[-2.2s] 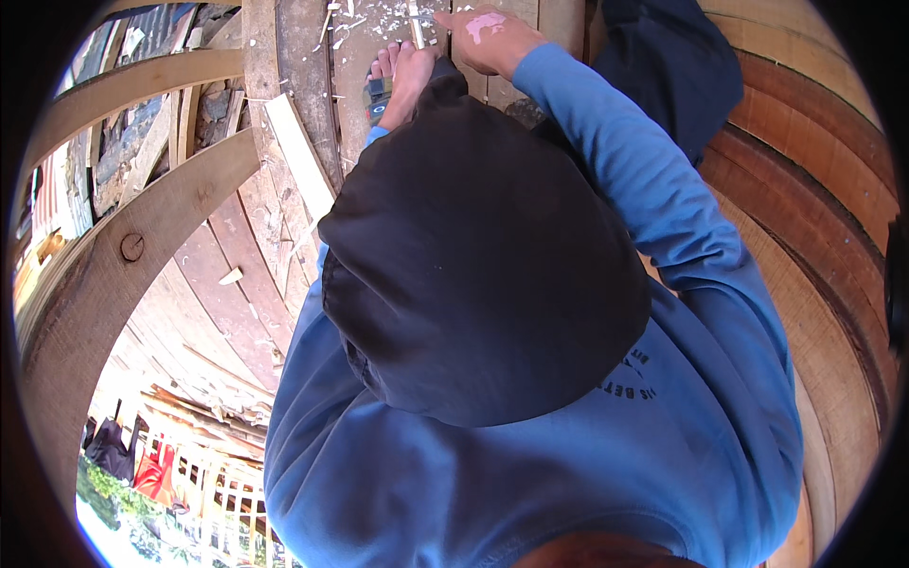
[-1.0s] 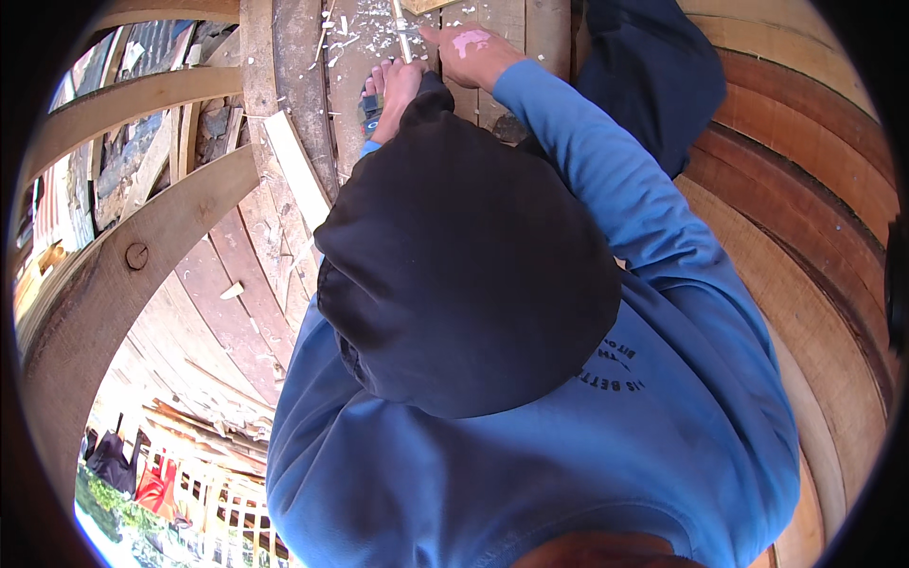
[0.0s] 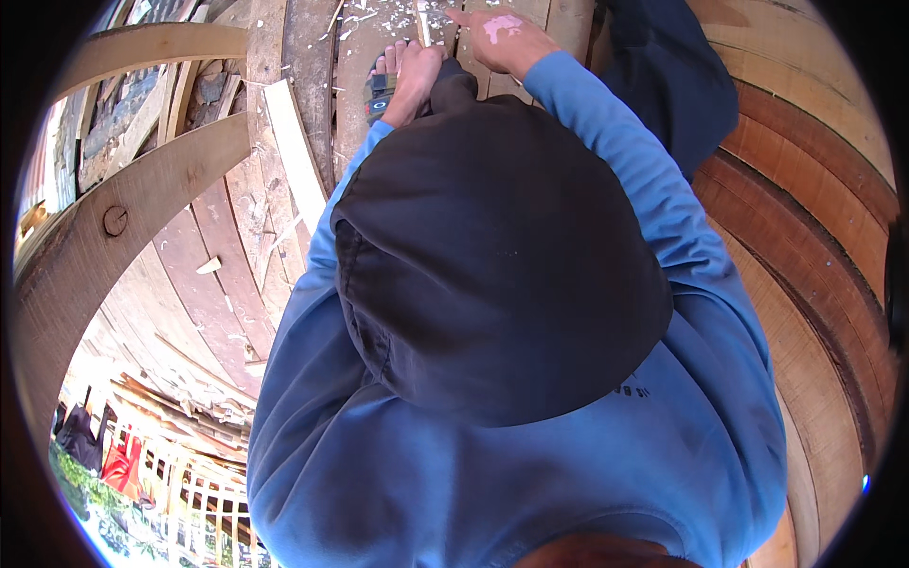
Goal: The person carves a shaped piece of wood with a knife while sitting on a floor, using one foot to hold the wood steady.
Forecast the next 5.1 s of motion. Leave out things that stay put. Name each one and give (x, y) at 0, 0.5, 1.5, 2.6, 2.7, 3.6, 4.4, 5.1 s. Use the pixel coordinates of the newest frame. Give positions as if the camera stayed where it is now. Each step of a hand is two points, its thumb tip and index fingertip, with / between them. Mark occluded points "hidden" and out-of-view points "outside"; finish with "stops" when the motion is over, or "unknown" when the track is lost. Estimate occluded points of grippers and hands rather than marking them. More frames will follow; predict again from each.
notched pale wooden slat: (423, 20) (434, 6) (429, 18) (428, 18) (429, 20) (434, 10) outside outside
carving knife with wooden handle: (445, 10) (452, 9) (446, 16) (446, 15) (447, 14) (449, 10) (481, 27) (514, 5)
left hand: (431, 59)/(416, 54) (437, 59)/(428, 55) (429, 59)/(421, 54) (448, 57)/(438, 60) (449, 59)/(438, 57) (438, 62)/(424, 56) (448, 37)/(438, 46) outside
right hand: (467, 27)/(468, 26) (474, 25)/(467, 19) (484, 36)/(453, 17) (479, 29)/(450, 16) (478, 28)/(472, 26) (467, 18)/(473, 20) (469, 34)/(478, 3) outside

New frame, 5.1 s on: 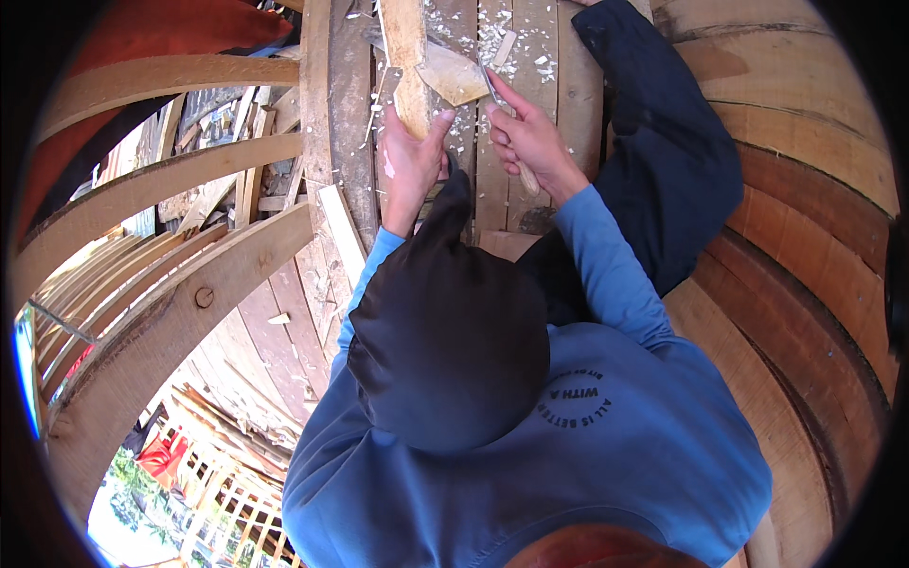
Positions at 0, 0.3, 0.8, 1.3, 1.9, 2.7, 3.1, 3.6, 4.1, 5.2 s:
notched pale wooden slat: (408, 62) (416, 64) (422, 65) (420, 66) (431, 63) (422, 68) (427, 72) (407, 74) (395, 80) (456, 106)
carving knife with wooden handle: (506, 114) (522, 98) (521, 99) (524, 104) (518, 110) (517, 111) (496, 100) (511, 98) (513, 102) (470, 125)
left hand: (451, 112)/(423, 102) (455, 110)/(425, 107) (453, 110)/(422, 111) (451, 112)/(420, 108) (451, 107)/(420, 114) (453, 122)/(444, 118) (450, 130)/(449, 125) (451, 109)/(420, 110) (430, 115)/(397, 118) (471, 160)/(469, 167)
right hand: (487, 114)/(489, 78) (509, 103)/(512, 65) (513, 112)/(514, 72) (515, 118)/(516, 78) (509, 123)/(511, 84) (510, 125)/(510, 87) (506, 119)/(493, 86) (512, 117)/(503, 79) (511, 120)/(502, 80) (503, 138)/(470, 117)

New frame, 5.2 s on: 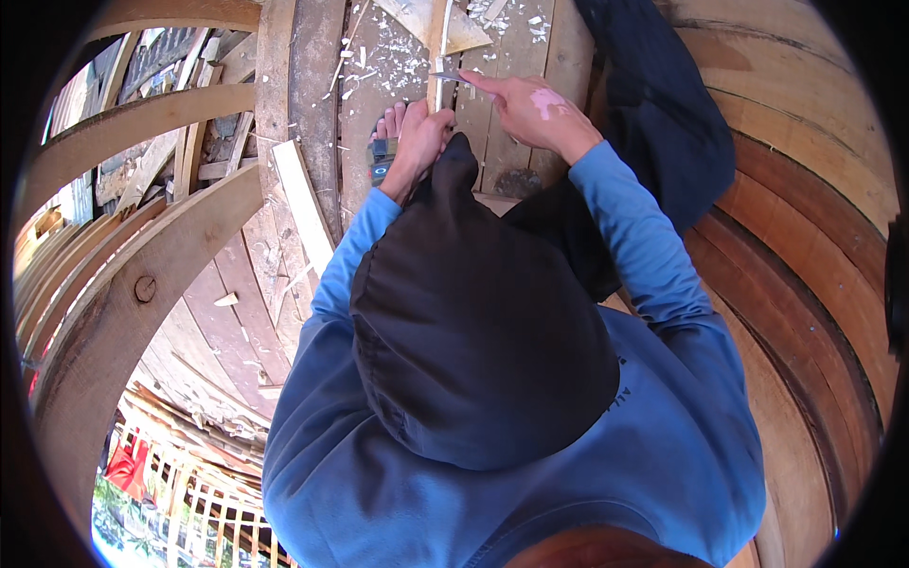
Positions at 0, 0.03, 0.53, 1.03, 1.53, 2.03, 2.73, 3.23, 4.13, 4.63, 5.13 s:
left hand: (450, 116)/(447, 123) (452, 116)/(448, 124) (459, 120)/(453, 131) (447, 125)/(443, 128) (452, 131)/(453, 129) (436, 123)/(426, 119) stops
right hand: (495, 93)/(460, 68) (497, 95)/(462, 70) (501, 102)/(463, 74) (479, 97)/(471, 79) (490, 100)/(467, 73) (475, 97)/(469, 87) (473, 95)/(467, 85) (486, 103)/(469, 85) (475, 95)/(472, 87) (473, 95)/(473, 92) (475, 89)/(460, 71)

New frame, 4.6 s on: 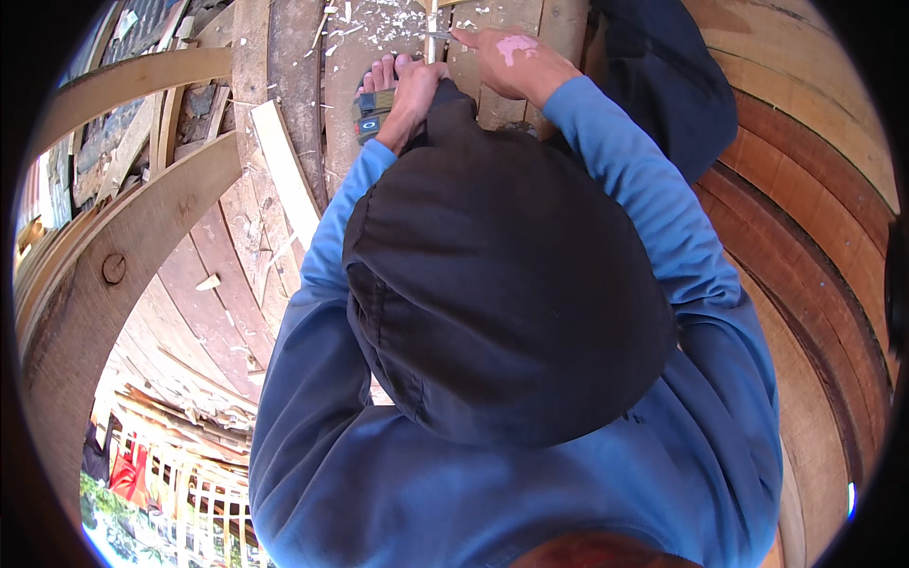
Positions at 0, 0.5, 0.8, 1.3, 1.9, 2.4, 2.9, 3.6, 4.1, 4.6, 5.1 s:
carving knife with wooden handle: (449, 35) (442, 25) (449, 25) (446, 27) (454, 31) (456, 29) (447, 26) (443, 24) (442, 16) (442, 21) (436, 17)
left hand: (424, 83)/(411, 73) (422, 76)/(412, 70) (418, 81)/(409, 71) (420, 74)/(415, 70) (420, 75)/(421, 77) (436, 75)/(438, 77) (416, 71)/(414, 71) (417, 73)/(416, 74) (436, 76)/(435, 77) (427, 74)/(427, 73) (425, 74)/(423, 71)
right hand: (469, 44)/(467, 43) (471, 38)/(454, 22) (475, 48)/(452, 27) (474, 41)/(471, 37) (477, 45)/(473, 40) (496, 49)/(473, 41) (471, 43)/(466, 36) (470, 44)/(451, 23) (470, 39)/(473, 41) (464, 43)/(470, 43) (456, 46)/(457, 39)

